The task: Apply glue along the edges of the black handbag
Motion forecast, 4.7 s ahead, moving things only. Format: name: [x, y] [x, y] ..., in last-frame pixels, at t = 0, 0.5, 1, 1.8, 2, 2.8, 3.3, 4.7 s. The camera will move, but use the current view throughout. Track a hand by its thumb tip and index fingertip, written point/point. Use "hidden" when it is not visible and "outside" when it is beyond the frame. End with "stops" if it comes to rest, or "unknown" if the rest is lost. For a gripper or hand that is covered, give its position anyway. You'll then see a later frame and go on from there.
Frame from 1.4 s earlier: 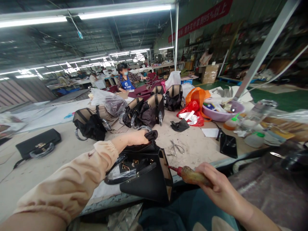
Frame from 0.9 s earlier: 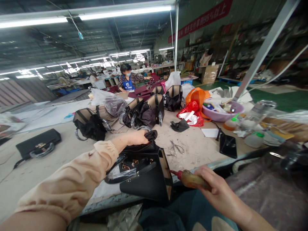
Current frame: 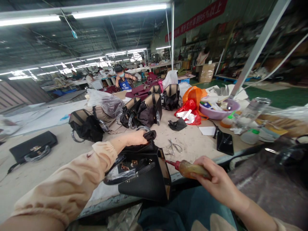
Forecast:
glue bottle with red nozzle: [191, 170] [191, 181] [191, 170] [184, 171] [181, 172] [181, 175] [181, 177] [182, 179]
right hand: [196, 173]/[195, 170] [197, 183]/[192, 180] [197, 172]/[194, 170] [187, 172]/[187, 171] [184, 173]/[184, 172] [184, 177]/[184, 176] [184, 178]/[183, 175] [183, 179]/[185, 176]

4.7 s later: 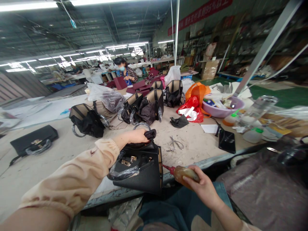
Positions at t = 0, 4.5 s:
glue bottle with red nozzle: [184, 175] [197, 149]
left hand: [148, 143]/[146, 141] [137, 185]/[138, 179]
right hand: [185, 176]/[186, 172] [143, 183]/[146, 178]

